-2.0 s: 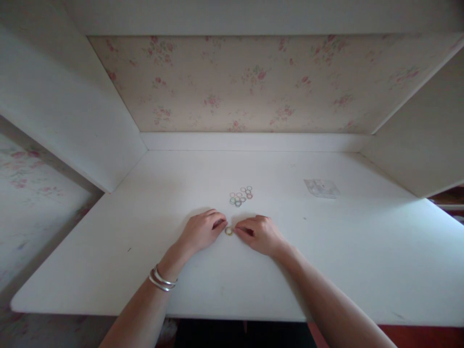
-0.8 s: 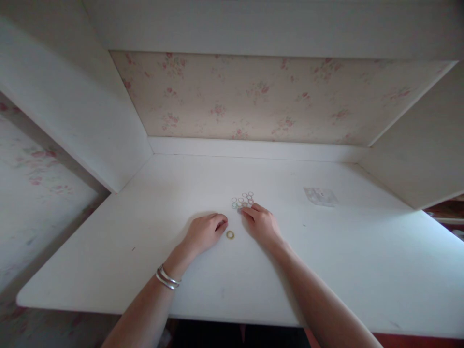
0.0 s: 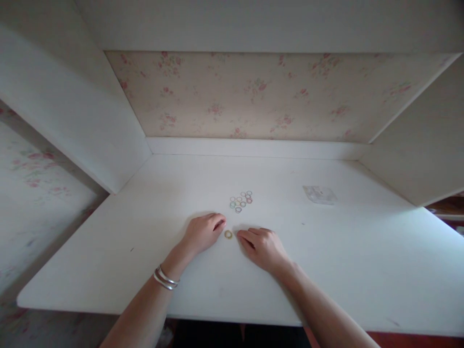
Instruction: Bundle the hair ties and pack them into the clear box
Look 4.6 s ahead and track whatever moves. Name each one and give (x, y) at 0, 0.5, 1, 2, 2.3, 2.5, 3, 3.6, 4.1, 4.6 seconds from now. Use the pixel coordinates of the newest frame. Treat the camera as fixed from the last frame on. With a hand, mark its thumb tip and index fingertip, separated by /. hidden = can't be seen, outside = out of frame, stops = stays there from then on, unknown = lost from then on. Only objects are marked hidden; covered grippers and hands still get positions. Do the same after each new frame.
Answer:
dark gray hair tie: (238, 209) (238, 209) (240, 209) (239, 234) stops
pale green hair tie: hidden hidden hidden (239, 208) (239, 208) (239, 208) (240, 214) (238, 232) stops
left hand: (223, 223)/(224, 225) (233, 213)/(236, 214) (239, 210)/(240, 212) (238, 234)/(239, 239) (239, 235)/(240, 240) (235, 223)/(236, 227) (227, 215)/(228, 218) (228, 216)/(228, 218) (233, 219)/(234, 222) (242, 211)/(244, 207)
right hand: (244, 236)/(238, 238) (259, 216)/(253, 217) (256, 215)/(251, 218) (255, 217)/(249, 220) (255, 218)/(249, 220) (250, 218)/(245, 216) (245, 219)/(243, 224) (243, 234)/(238, 237) (243, 232)/(238, 235) (254, 212)/(250, 209)

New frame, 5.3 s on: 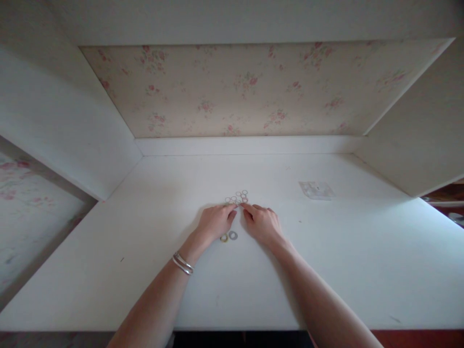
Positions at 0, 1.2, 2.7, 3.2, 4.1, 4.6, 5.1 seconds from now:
gray hair tie: (244, 192) (244, 192) (244, 192) (245, 190) (232, 204) (234, 232) (232, 233)
left hand: (235, 212)/(238, 207) (225, 213)/(226, 216) (232, 203)/(234, 204) (245, 188)/(244, 189) (233, 207)/(231, 212) (235, 230)/(232, 234) (230, 224)/(230, 227)
right hand: (247, 211)/(241, 205) (249, 224)/(247, 225) (258, 206)/(254, 208) stops

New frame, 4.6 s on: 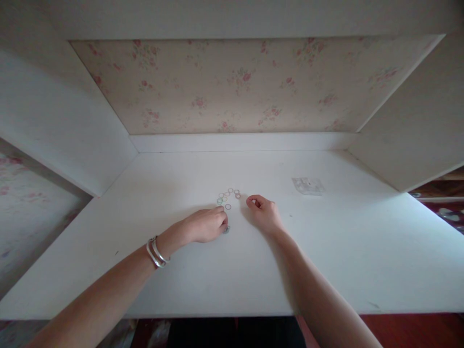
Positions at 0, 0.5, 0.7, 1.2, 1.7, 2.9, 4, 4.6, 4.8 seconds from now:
left hand: (226, 224)/(224, 228) (222, 218)/(222, 221) (216, 211)/(216, 214) (203, 205)/(202, 210) (206, 206)/(204, 213) (209, 210)/(208, 216) stops
right hand: (250, 201)/(246, 204) (250, 201)/(247, 204) (250, 201)/(246, 203) (247, 204)/(245, 206) (229, 227)/(225, 224) (227, 225)/(221, 226) (231, 235)/(230, 239) (232, 230)/(231, 234) (227, 228)/(226, 231)

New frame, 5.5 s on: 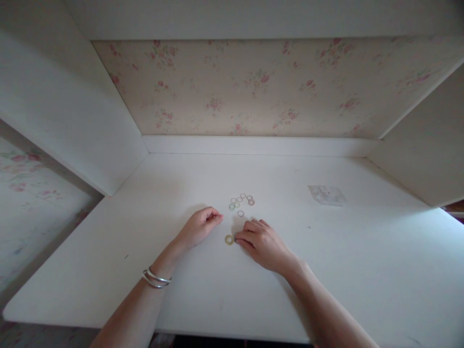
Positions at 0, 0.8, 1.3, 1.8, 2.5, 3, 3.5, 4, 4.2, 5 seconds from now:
green hair tie: (232, 207) (232, 207) (232, 207) (232, 207) (232, 207) (232, 207) (232, 209) (234, 213) (234, 212) (247, 234)
left hand: (223, 216)/(220, 223) (224, 217)/(220, 222) (224, 216)/(220, 223) (224, 217)/(221, 223) (224, 217)/(221, 223) (229, 212)/(228, 212) (232, 212)/(233, 214) (235, 216)/(233, 216) (234, 213)/(232, 215) (249, 232)/(246, 238)
right hand: (239, 240)/(237, 243) (244, 241)/(241, 245) (240, 240)/(239, 245) (250, 235)/(249, 232) (253, 237)/(248, 235) (256, 219)/(252, 220) (255, 218)/(250, 219) (253, 219)/(249, 220) (253, 218)/(249, 217) (256, 215)/(252, 221)

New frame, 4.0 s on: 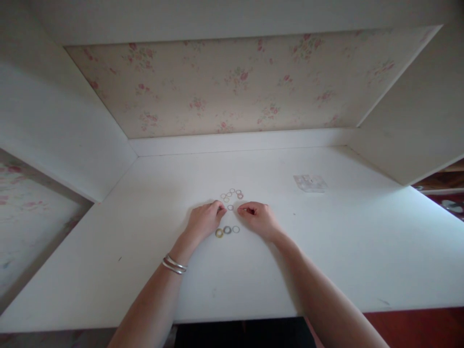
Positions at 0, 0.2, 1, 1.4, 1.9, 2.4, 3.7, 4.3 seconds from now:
green hair tie: (223, 207) (223, 207) (235, 225) stops
left hand: (224, 210)/(222, 210) (223, 208)/(222, 210) (236, 223)/(235, 229) (235, 224)/(234, 228) (219, 207)/(217, 210) (213, 207)/(211, 209) (221, 213)/(222, 214) (219, 214)/(219, 215)
right hand: (241, 211)/(238, 212) (241, 210)/(238, 210) (243, 207)/(240, 213) (242, 207)/(239, 213) (239, 211)/(236, 214) (237, 237)/(234, 226) (238, 229)/(234, 225) (244, 228)/(242, 226)

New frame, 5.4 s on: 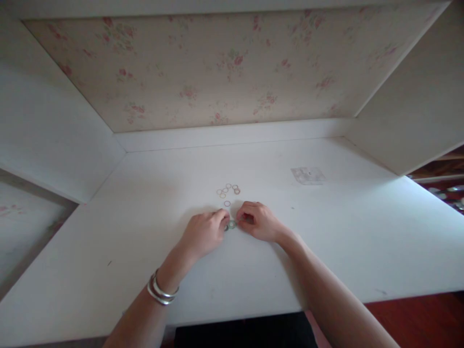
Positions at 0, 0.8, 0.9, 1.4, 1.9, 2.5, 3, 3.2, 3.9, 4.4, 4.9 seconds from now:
pinkish brown hair tie: (227, 203) (227, 203) (227, 203) (227, 203) (227, 203) (227, 203) (228, 205) (232, 207) (239, 221) stops
left hand: (226, 220)/(227, 221) (215, 211)/(216, 213) (215, 211)/(216, 212) (215, 211)/(215, 214) (214, 210)/(214, 213) (210, 210)/(209, 213) (210, 210)/(210, 211) (210, 210)/(209, 211) (213, 209)/(213, 210) (214, 221)/(210, 217) (214, 238)/(209, 220)
right hand: (242, 222)/(238, 222) (234, 224)/(229, 221) (235, 223)/(229, 218) (236, 220)/(233, 222) (240, 219)/(236, 221) (242, 216)/(238, 219) (233, 208)/(230, 211) (237, 208)/(235, 212) (244, 221)/(240, 226) stops

